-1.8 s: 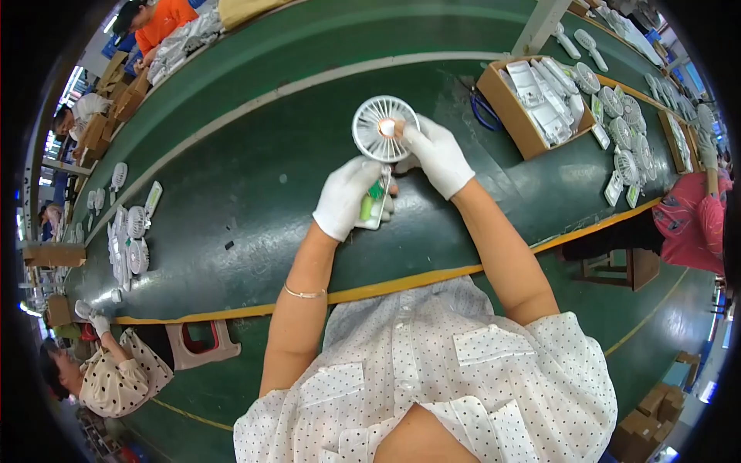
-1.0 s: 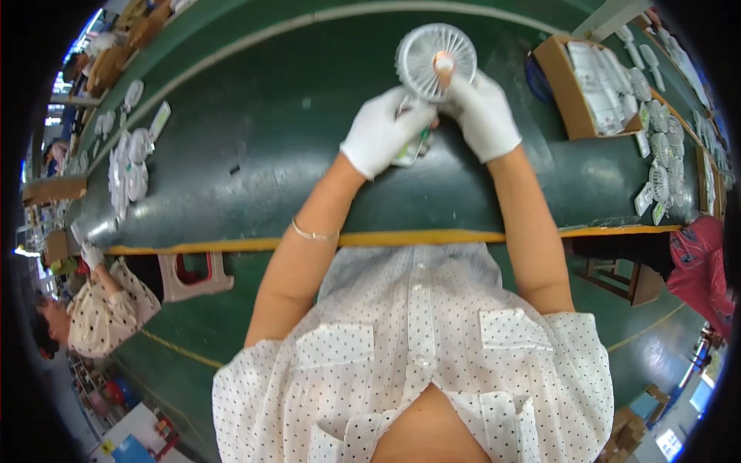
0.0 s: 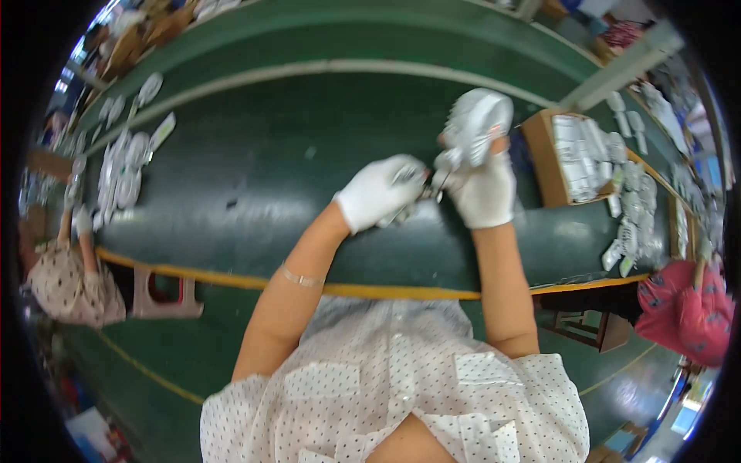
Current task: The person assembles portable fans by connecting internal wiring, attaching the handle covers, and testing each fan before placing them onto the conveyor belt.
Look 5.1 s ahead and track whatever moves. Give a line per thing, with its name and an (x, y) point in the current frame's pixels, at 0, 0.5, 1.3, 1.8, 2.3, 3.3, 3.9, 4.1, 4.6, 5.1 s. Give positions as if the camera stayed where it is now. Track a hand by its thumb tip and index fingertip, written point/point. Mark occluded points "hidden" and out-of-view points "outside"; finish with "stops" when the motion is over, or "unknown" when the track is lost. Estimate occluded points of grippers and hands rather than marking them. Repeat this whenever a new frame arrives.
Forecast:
white portable fan: (461, 148) (430, 166) (426, 148) (402, 143) (391, 140) (401, 145) (397, 149) stops
left hand: (424, 180)/(425, 179) (416, 202)/(413, 193) (412, 185)/(406, 173) (404, 160)/(404, 161) (381, 152)/(384, 152) (398, 154)/(409, 165) (392, 151)/(410, 166) (389, 151)/(407, 166) (388, 158)/(401, 160) (392, 148)/(406, 146)
right hand: (505, 138)/(461, 117) (474, 146)/(444, 136) (463, 138)/(433, 127) (426, 148)/(413, 142) (409, 185)/(390, 153) (420, 170)/(403, 159) (417, 170)/(409, 152) (415, 171)/(403, 157) (409, 179)/(392, 166) (406, 181)/(396, 161)

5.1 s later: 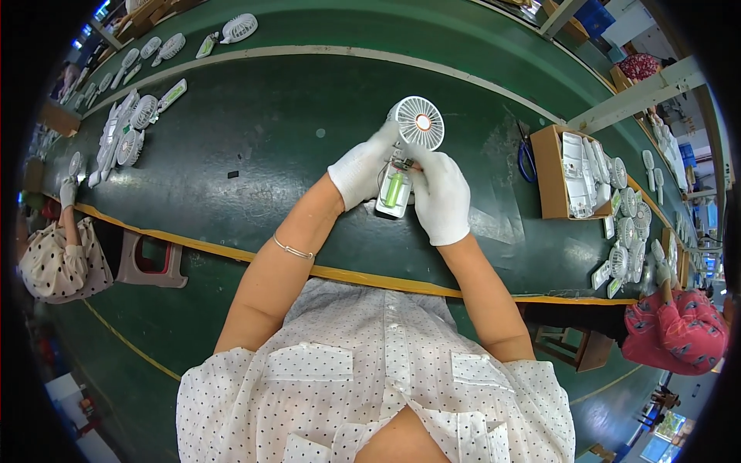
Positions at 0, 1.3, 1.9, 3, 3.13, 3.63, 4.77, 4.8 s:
white portable fan: (409, 144) (403, 120) (409, 119) (413, 122) (415, 124) (417, 126) (415, 113) (417, 111)
left hand: (408, 139)/(421, 140) (412, 139)/(417, 144) (416, 162)/(418, 145) (418, 161)/(423, 146) (417, 163)/(423, 147) (418, 163)/(426, 148) (420, 148)/(428, 136) (419, 147)/(429, 135)
right hand: (417, 174)/(410, 153) (422, 154)/(428, 144) (435, 149)/(428, 140) (430, 157)/(428, 143) (430, 159)/(430, 145) (440, 159)/(445, 140) (504, 182)/(509, 161) (492, 185)/(499, 164)

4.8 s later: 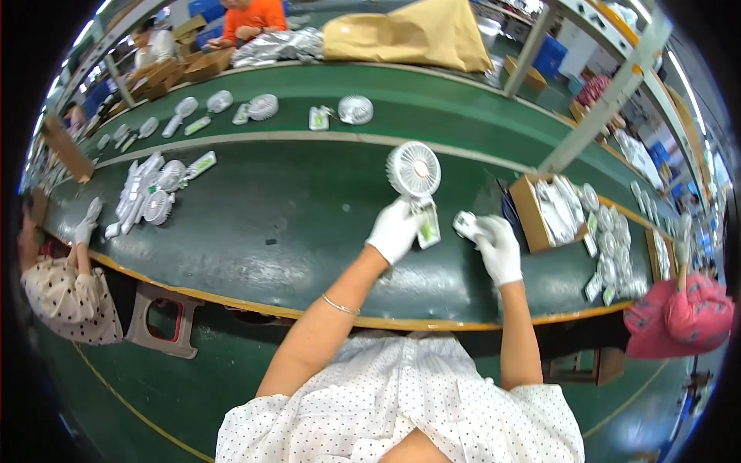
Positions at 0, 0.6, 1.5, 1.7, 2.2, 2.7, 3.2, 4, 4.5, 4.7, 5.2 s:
white portable fan: (417, 188) (411, 189) (392, 195) (404, 204) (410, 200) (414, 205) (449, 183) (512, 138) stops
white portable fan: (258, 109) (258, 109) (258, 109) (258, 109) (258, 109) (258, 109) (258, 109) (313, 108) (315, 109) (338, 105) (465, 214)
white plastic handle cover: (469, 227) (430, 222) (415, 227) (421, 238) (424, 233) (428, 237) (444, 198) hidden hidden hidden hidden
left hand: (422, 216)/(428, 206) (418, 218)/(417, 206) (419, 215)/(415, 199) (426, 226)/(425, 213) (419, 227)/(426, 207) (425, 218)/(434, 210) (420, 217)/(422, 216) (441, 236)/(444, 236) (440, 239)/(443, 239) (435, 226)/(438, 226) (444, 245)/(436, 211)
right hand: (482, 237)/(484, 219) (430, 236)/(438, 210) (420, 240)/(419, 233) (411, 252)/(410, 247) (419, 244)/(413, 247) (441, 229)/(417, 243) (451, 196)/(443, 211) (349, 106)/(361, 103) (345, 126)/(366, 115) (383, 129)/(399, 117) (478, 213)/(458, 197)

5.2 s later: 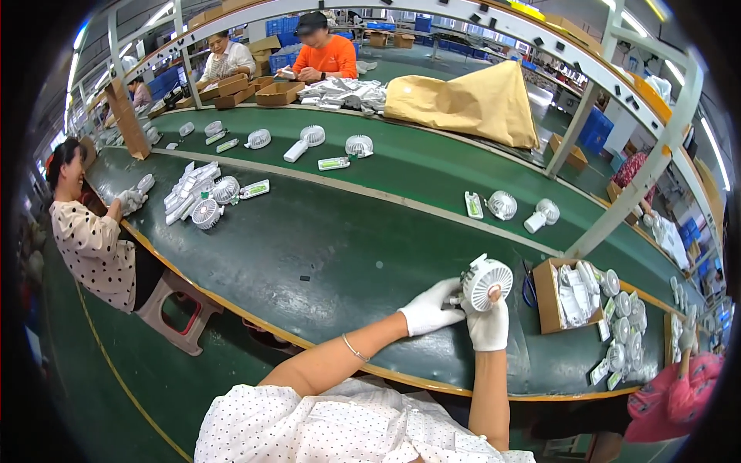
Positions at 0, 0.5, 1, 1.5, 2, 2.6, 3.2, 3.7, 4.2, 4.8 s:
white portable fan: (482, 289) (490, 300) (489, 300) (473, 300) (483, 301) (466, 281) (461, 285) stops
left hand: (464, 313)/(463, 280) (449, 287)/(459, 280) (460, 320)/(459, 285) (446, 291)/(450, 277) (456, 317)/(451, 320) (443, 292)/(445, 299) (448, 304)/(453, 308) (444, 284)/(452, 296) (440, 287)/(448, 300) (440, 295)/(445, 298)
right hand: (499, 289)/(485, 271) (512, 297)/(493, 279) (517, 295)/(498, 279) (485, 298)/(477, 276) (489, 296)/(491, 277) (458, 306)/(455, 292) (459, 309)/(461, 297) (460, 303)/(461, 290) (453, 305)/(448, 290) (448, 308)/(441, 295)

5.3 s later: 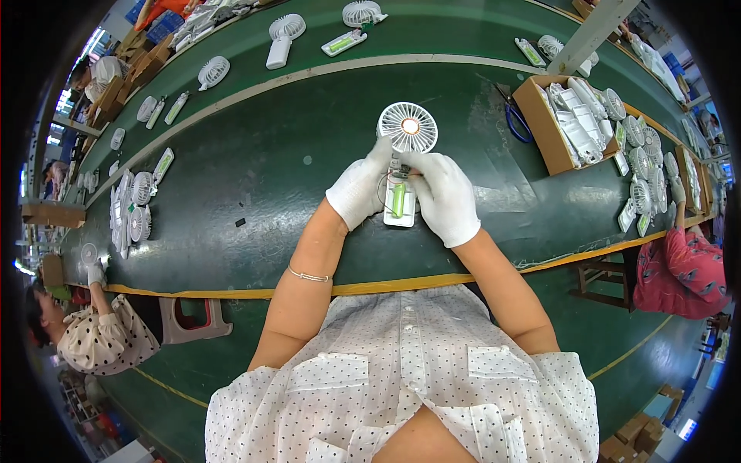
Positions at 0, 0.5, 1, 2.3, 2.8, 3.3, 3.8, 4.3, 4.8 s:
white portable fan: (405, 150) (369, 130) (371, 134) (395, 128) (396, 131) (405, 123) (383, 114) (362, 113) (368, 112)
white plastic handle cover: hidden hidden hidden hidden hidden hidden hidden (469, 178) (403, 147)
left hand: (388, 136)/(417, 151) (380, 145)/(393, 139) (392, 148)/(402, 145) (411, 158)/(416, 147) (411, 168)/(413, 146) (418, 158)/(418, 139) (399, 146)/(397, 132) (383, 142)/(384, 128) (384, 143)/(385, 127)
right hand: (417, 177)/(407, 159) (396, 190)/(393, 153) (409, 167)/(415, 162) (424, 155)/(424, 137) (434, 162)/(432, 141) (592, 156)/(602, 147) (508, 157)/(501, 149) (485, 185)/(465, 163) (407, 162)/(409, 124)

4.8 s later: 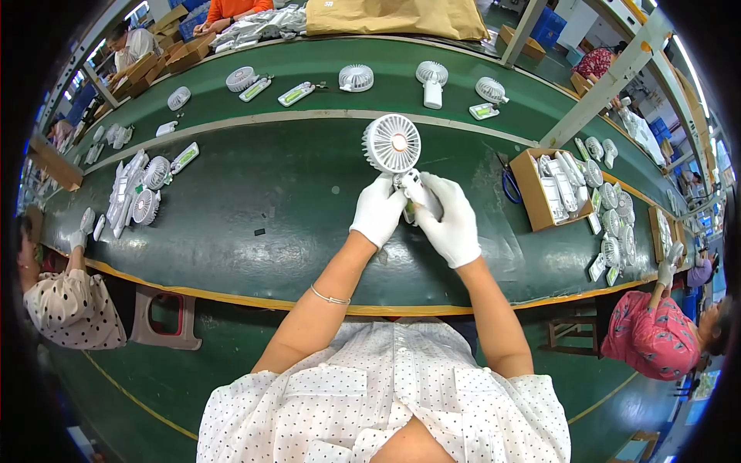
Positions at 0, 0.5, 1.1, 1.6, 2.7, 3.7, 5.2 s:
white portable fan: (397, 161) (387, 167) (392, 179) (404, 185) (395, 189) (382, 177) (293, 86)
white plastic handle cover: (421, 194) (401, 199) (405, 210) (412, 218) (399, 223) (388, 214) (287, 102)
left hand: (405, 189)/(405, 177) (406, 183)/(407, 168) (410, 191)/(412, 183) (421, 199)/(421, 195) (424, 205)/(424, 207) (400, 192)/(412, 178) (258, 104)/(252, 108)
right hand: (422, 207)/(430, 176) (408, 212)/(409, 183) (407, 221)/(404, 218) (405, 226)/(401, 228) (390, 229)/(388, 226) (416, 197)/(390, 222) (390, 253)/(375, 249)

